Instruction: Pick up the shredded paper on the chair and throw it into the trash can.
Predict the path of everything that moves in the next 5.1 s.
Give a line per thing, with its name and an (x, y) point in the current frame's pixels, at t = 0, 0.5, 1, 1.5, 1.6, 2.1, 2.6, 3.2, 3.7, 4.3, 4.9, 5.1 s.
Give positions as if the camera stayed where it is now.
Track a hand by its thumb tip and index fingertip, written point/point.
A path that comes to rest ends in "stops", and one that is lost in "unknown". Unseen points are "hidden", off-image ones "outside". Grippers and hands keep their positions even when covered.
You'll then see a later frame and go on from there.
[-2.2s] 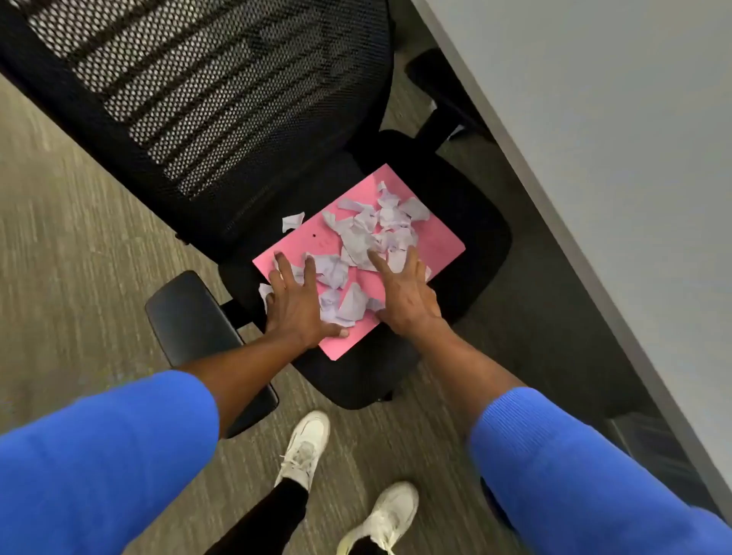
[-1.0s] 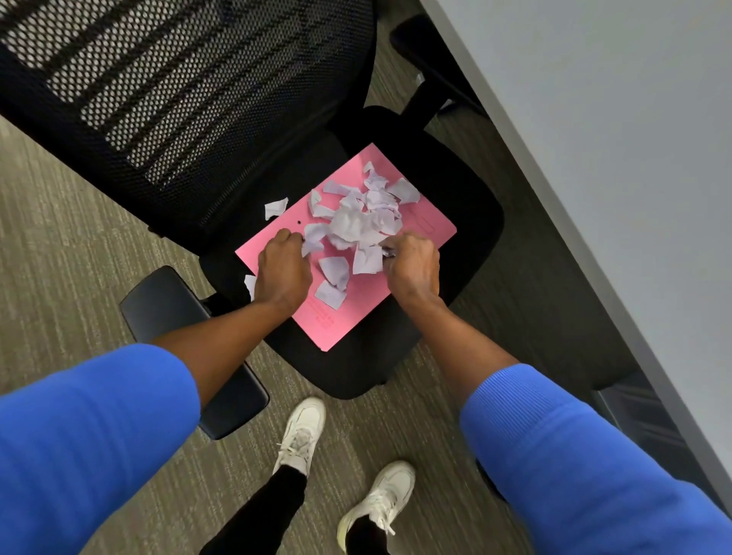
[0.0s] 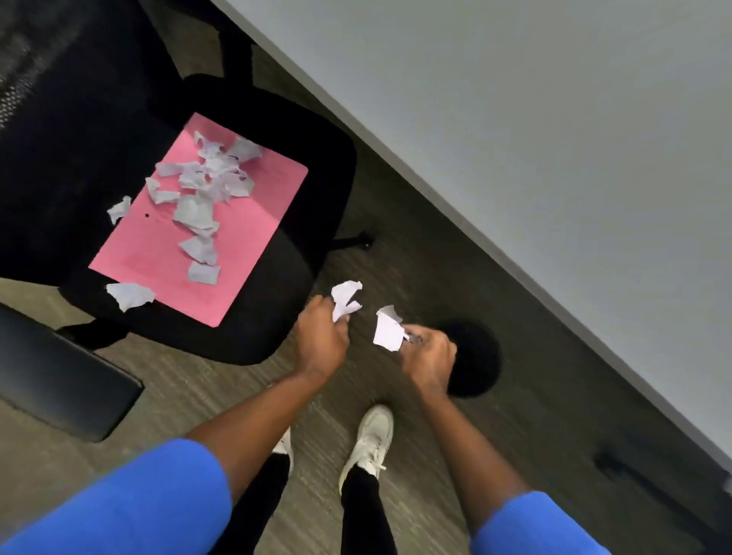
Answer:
bunch of white paper scraps: (344, 299) (452, 343) (470, 352) (457, 352) (457, 352) hidden hidden hidden hidden hidden hidden hidden
bunch of white paper scraps: (389, 330) (475, 369) (482, 364) (469, 360) (469, 360) hidden hidden hidden hidden hidden hidden hidden
bunch of white paper scraps: (197, 221) (197, 221) (197, 221) (197, 221) (197, 221) (197, 221) (197, 221) (204, 225) (200, 236) (258, 273) (422, 337) (452, 347)
bunch of white paper scraps: (226, 174) (226, 174) (226, 174) (226, 174) (226, 174) (226, 174) (226, 174) (229, 184) (237, 209) (309, 259) (452, 357) (472, 365)
left hand: (343, 315)/(335, 313) (444, 357)/(441, 348) (471, 369)/(463, 351) (454, 371)/(441, 362) (446, 365)/(431, 356) (335, 297)/(328, 298) (239, 278)/(185, 221) (207, 255)/(203, 235) (195, 248)/(192, 243) (253, 277)/(257, 282) (418, 343)/(412, 338) (448, 349)/(444, 346)
right hand: (401, 339)/(399, 327) (480, 380)/(477, 373) (477, 373)/(481, 363) (473, 368)/(471, 360) (464, 361)/(463, 353) (374, 294)/(385, 267) (237, 227)/(244, 168) (229, 200)/(220, 176) (239, 212)/(238, 204) (314, 264)/(309, 254) (452, 362)/(454, 356) (476, 369)/(478, 367)

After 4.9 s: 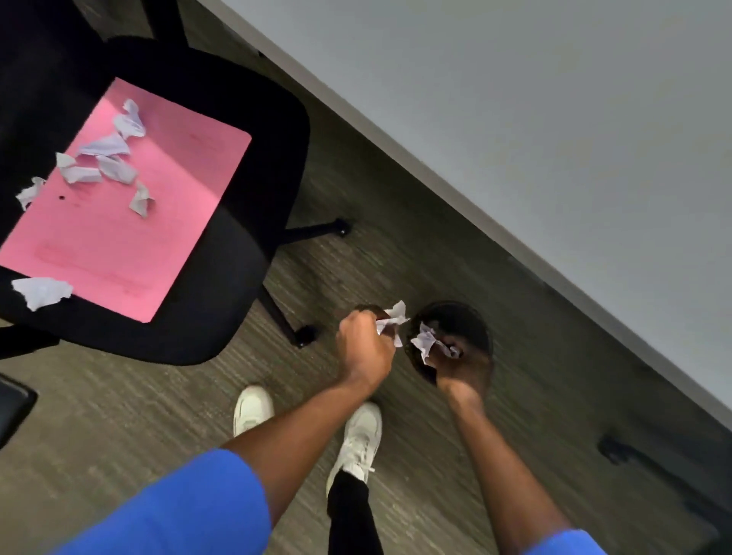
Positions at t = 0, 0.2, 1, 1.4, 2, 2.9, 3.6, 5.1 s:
bunch of white paper scraps: (393, 320) (430, 331) (441, 343) hidden hidden hidden hidden hidden
bunch of white paper scraps: (430, 342) (455, 350) (450, 351) hidden hidden hidden hidden hidden
small bunch of white paper scraps: (41, 292) (41, 292) (41, 292) (41, 292) (41, 292) hidden (39, 192) (132, 214)
small bunch of white paper scraps: (106, 150) (106, 150) (106, 150) (106, 150) (106, 150) (106, 150) (101, 161) (157, 187)
left hand: (388, 327)/(382, 323) (425, 333)/(421, 330) (449, 356)/(440, 336) (373, 335)/(368, 335) (119, 252)/(39, 247) (25, 255)/outside (51, 216)/(25, 187) (102, 223)/(116, 202)
right hand: (430, 347)/(431, 340) (459, 354)/(461, 352) (468, 364)/(470, 352) (405, 333)/(408, 317) (255, 269)/(252, 240) (118, 209)/(130, 162) (66, 196)/(74, 116) (145, 212)/(144, 184)

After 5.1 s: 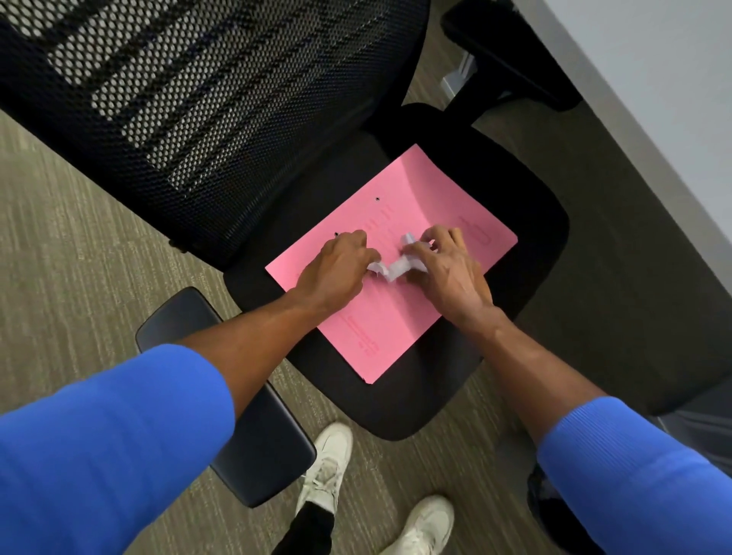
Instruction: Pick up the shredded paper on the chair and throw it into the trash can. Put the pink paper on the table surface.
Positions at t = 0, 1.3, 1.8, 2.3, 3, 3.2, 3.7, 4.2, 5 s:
small bunch of white paper scraps: (385, 269) (591, 444) (627, 527) (597, 513) hidden hidden hidden hidden hidden
small bunch of white paper scraps: (414, 252) (617, 496) (639, 548) (611, 529) hidden hidden hidden hidden hidden
pink paper folder: (391, 260) (391, 260) (391, 260) (391, 260) (391, 260) (391, 260) (391, 260) (392, 265) (447, 349)
left hand: (361, 268)/(377, 253) (566, 450)/(574, 449) (624, 530)/(615, 512) (601, 554)/(585, 504) (549, 476)/(536, 464) (539, 450)/(519, 437) (450, 278)/(423, 284) (374, 266)/(336, 220) (399, 331)/(379, 311)
right hand: (403, 275)/(409, 247) (611, 489)/(607, 485) (625, 547)/(627, 543) outside/(625, 542) (571, 487)/(591, 472) (551, 459)/(563, 440) (480, 369)/(506, 349) (425, 325)/(458, 307) (518, 417)/(560, 376)

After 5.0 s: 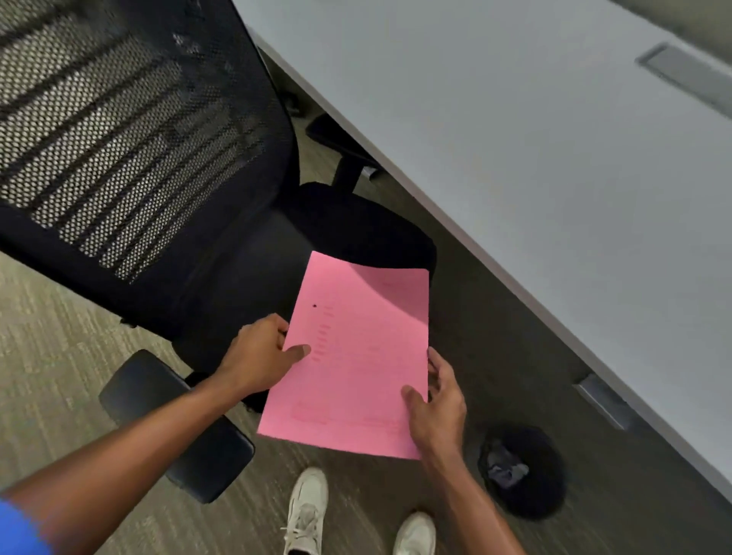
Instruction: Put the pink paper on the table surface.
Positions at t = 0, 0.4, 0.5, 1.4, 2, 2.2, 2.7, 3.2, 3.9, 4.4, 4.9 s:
pink paper folder: (356, 356) (397, 409) (418, 429) (541, 374) (511, 193) (524, 147) (557, 88) (584, 46) (585, 37) stops
left hand: (308, 347)/(291, 336) (340, 411)/(319, 397) (359, 437)/(336, 419) (472, 406)/(426, 342) (426, 144)/(407, 135) (446, 95)/(424, 92) (510, 39)/(498, 40) (549, 11)/(536, 12) (561, 16)/(551, 10) (555, 39)/(547, 16) (557, 38)/(549, 14)
right hand: (407, 389)/(430, 352) (487, 462)/(513, 393) (532, 496)/(556, 412) outside (632, 250)/(710, 185) (637, 191)/(720, 127) (636, 130)/(689, 64) (637, 76)/(681, 30) (602, 72)/(640, 49) (603, 70)/(630, 56) (600, 73)/(626, 61)

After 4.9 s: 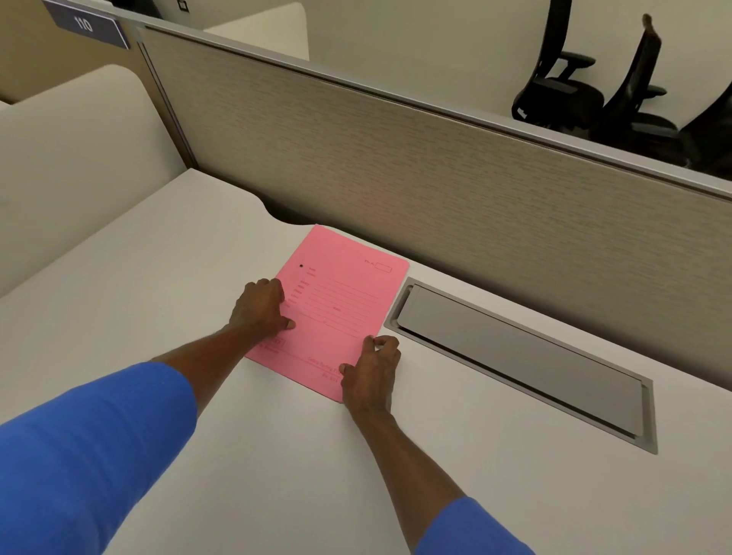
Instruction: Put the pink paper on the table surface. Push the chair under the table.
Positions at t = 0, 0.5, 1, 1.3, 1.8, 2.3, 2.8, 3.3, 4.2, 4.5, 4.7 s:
left hand: (295, 328)/(279, 300) (300, 319)/(286, 294) (299, 327)/(283, 316) (254, 426)/(238, 437) outside outside outside unknown
right hand: (348, 366)/(371, 337) (348, 364)/(369, 336) (364, 389)/(375, 359) (362, 482)/(368, 449) outside outside outside outside unknown

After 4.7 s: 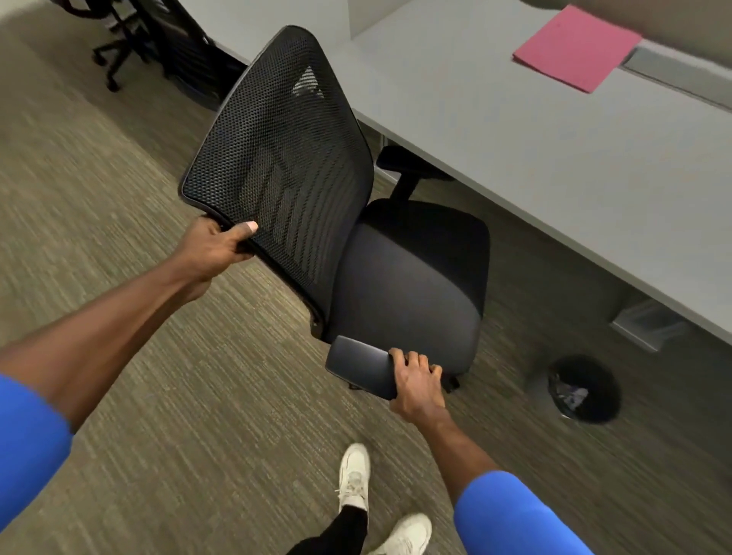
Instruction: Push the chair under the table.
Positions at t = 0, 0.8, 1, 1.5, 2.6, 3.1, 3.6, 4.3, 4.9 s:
black mesh-back office chair: (345, 252) (350, 278) (359, 287) (383, 306) (406, 331) (408, 331) (426, 309) (466, 274) (483, 252)
left hand: (254, 227)/(260, 228) (300, 308)/(301, 305) (323, 327)/(321, 330) (427, 395)/(407, 423) (267, 275)/(259, 244) (272, 239)/(291, 233) (317, 199)/(333, 202) (405, 145)/(410, 153) (437, 112)/(437, 125)
right hand: (398, 397)/(397, 355) (460, 418)/(450, 377) (474, 428)/(466, 385) (484, 448)/(485, 400) (435, 434)/(488, 416) (494, 417)/(495, 398) (545, 355)/(541, 340) (628, 259)/(620, 257) (644, 220)/(635, 224)

